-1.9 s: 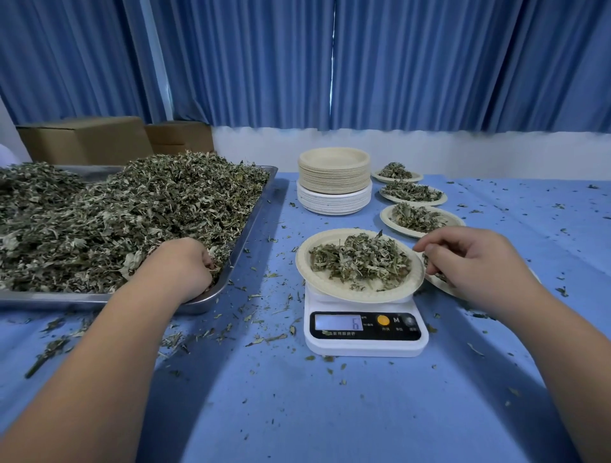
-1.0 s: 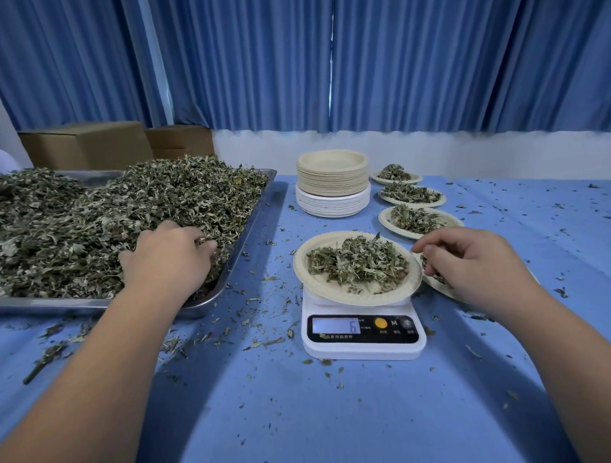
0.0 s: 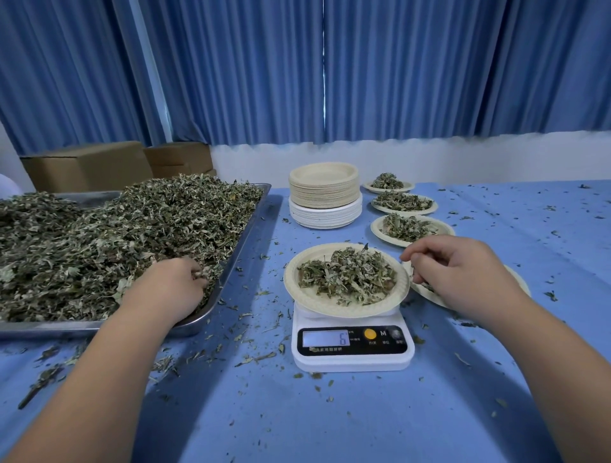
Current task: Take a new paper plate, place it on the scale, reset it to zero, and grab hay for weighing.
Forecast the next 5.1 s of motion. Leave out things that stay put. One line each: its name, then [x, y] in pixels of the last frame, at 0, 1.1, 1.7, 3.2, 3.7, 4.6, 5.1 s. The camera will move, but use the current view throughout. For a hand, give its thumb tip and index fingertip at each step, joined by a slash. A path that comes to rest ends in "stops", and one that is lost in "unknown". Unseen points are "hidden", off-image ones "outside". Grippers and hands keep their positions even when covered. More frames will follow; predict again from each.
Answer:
beige paper plate: [347, 280] [347, 280] [347, 280] [347, 280] [347, 280] [349, 279] [329, 273]
handful of hay: hidden [193, 262] [273, 228] hidden hidden hidden hidden
left hand: [203, 275]/[198, 266] [196, 265]/[204, 258] [273, 222]/[285, 211] [268, 216]/[285, 220] [224, 250]/[223, 251] [292, 269]/[305, 264] [265, 270]/[284, 262]
right hand: [417, 258]/[400, 264] [419, 259]/[400, 264] [415, 256]/[400, 263] [418, 258]/[400, 264] [421, 258]/[398, 259] [401, 269]/[398, 275] [393, 268]/[386, 267]

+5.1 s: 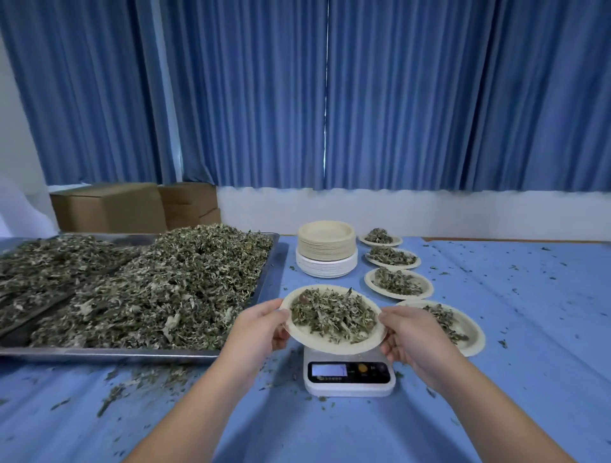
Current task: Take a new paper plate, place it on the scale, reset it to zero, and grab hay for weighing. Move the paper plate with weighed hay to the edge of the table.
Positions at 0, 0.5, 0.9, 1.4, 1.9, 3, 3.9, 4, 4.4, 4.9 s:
beige paper plate: [333, 319] [322, 248] [317, 215] [332, 193] [338, 226] [348, 237] stops
left hand: [285, 314]/[300, 309] [284, 241]/[293, 232] [286, 206]/[289, 204] [309, 183]/[311, 183] [308, 199]/[309, 196] [291, 218]/[295, 216] [293, 295]/[304, 291] [293, 297]/[304, 293] [286, 296]/[293, 290] [289, 295]/[295, 289]
right hand: [379, 316]/[374, 315] [357, 241]/[352, 241] [345, 208]/[346, 206] [353, 198]/[351, 199] [350, 232]/[349, 229] [372, 221]/[370, 219] [361, 260]/[358, 263] [354, 255]/[352, 254] [318, 241]/[322, 233] [323, 235]/[323, 242]

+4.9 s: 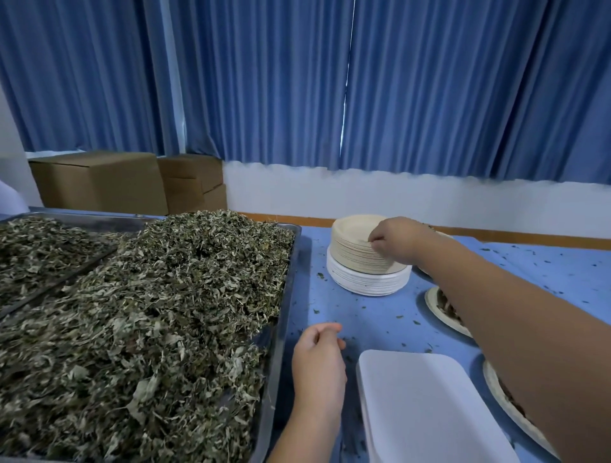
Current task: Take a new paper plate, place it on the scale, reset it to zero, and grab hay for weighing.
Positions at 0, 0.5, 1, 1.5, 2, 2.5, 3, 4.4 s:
beige paper plate: [367, 232] [368, 227] [405, 318] [437, 376] [434, 400] stops
left hand: [331, 335]/[341, 326] [336, 332]/[347, 324] [309, 301]/[348, 309] [362, 362]/[366, 373] [352, 387]/[355, 398] [313, 323]/[304, 321] [305, 349]/[268, 351] [267, 369]/[244, 393]
right hand: [374, 240]/[373, 249] [390, 223]/[385, 231] [478, 368]/[451, 356] [526, 429]/[511, 442] [524, 457]/outside [524, 403]/[528, 435] [535, 389]/[542, 428] [541, 380]/[541, 423]

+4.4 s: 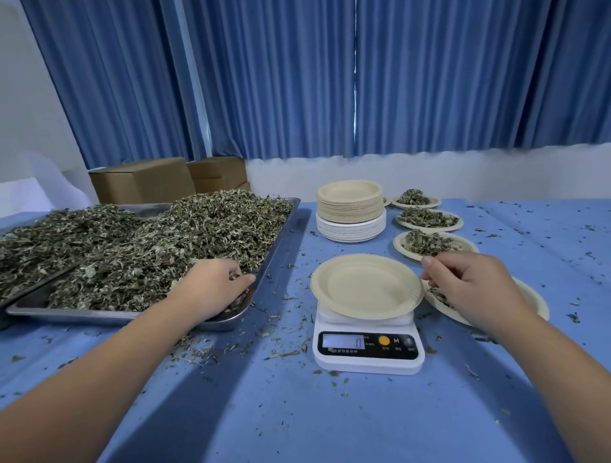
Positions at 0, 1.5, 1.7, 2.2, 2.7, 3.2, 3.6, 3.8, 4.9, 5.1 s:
handful of hay: [235, 279] [373, 289] stops
handful of hay: hidden hidden hidden hidden hidden hidden hidden hidden [245, 254] [294, 227]
left hand: [251, 272]/[237, 287] [394, 260]/[382, 248] [311, 239]/[306, 239] [256, 261]/[247, 261] [257, 260]/[248, 271] [265, 268]/[246, 289] [254, 261]/[251, 279] [258, 282]/[246, 285] [263, 246]/[248, 259] [313, 221]/[297, 238]

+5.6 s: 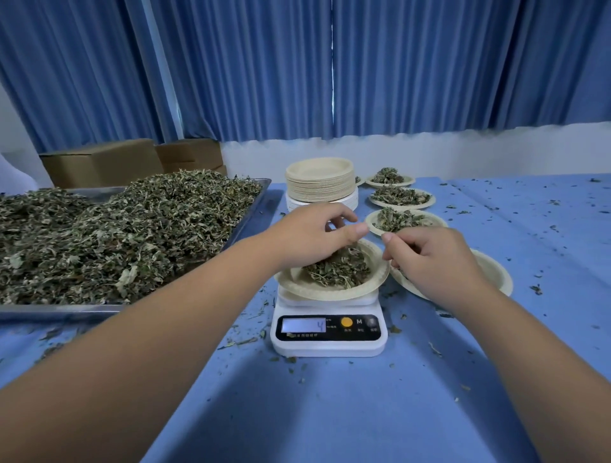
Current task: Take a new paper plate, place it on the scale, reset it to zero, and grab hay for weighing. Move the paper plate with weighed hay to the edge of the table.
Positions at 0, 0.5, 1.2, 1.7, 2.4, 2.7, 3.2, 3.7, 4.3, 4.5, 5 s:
beige paper plate: [332, 269] [332, 269] [332, 269] [326, 268] [290, 204] [283, 157] [295, 139] [297, 147] [296, 180] [296, 181] [289, 185]
left hand: [365, 222]/[360, 223] [271, 222]/[281, 219] [262, 241]/[262, 226] [275, 267]/[289, 274] [239, 210]/[249, 209] [245, 158]/[258, 147] [265, 142]/[273, 138] [264, 137]/[266, 139] [264, 145]/[268, 140] [262, 143]/[266, 139] [260, 127]/[265, 124]
right hand: [385, 234]/[388, 263] [386, 233]/[395, 263] [404, 239]/[396, 250] [385, 255]/[378, 266] [341, 199]/[341, 192] [320, 159]/[321, 149] [323, 132]/[323, 127] [322, 148]/[318, 147] [316, 180]/[313, 178] [316, 179]/[313, 181] [322, 135]/[319, 135]

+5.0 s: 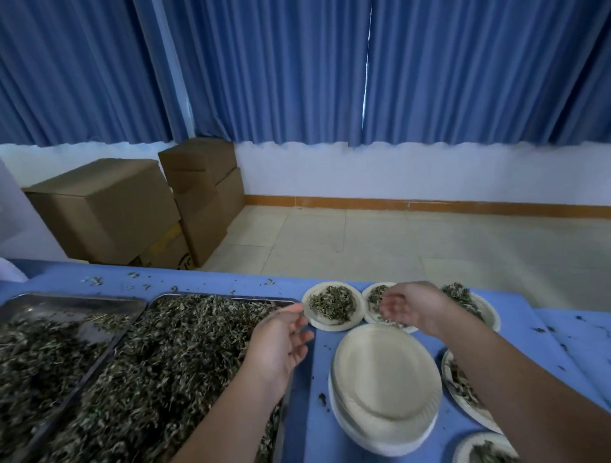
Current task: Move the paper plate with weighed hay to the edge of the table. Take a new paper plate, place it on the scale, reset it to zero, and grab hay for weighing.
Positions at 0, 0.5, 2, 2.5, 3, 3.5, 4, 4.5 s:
beige paper plate: [387, 371] [387, 371] [387, 371] [378, 381] outside outside outside outside
left hand: [299, 317]/[307, 306] outside/[323, 451] outside outside outside outside outside outside
right hand: [387, 296]/[383, 299] [385, 409]/[384, 418] [392, 434]/[389, 431] [391, 428]/[402, 429] outside outside outside outside

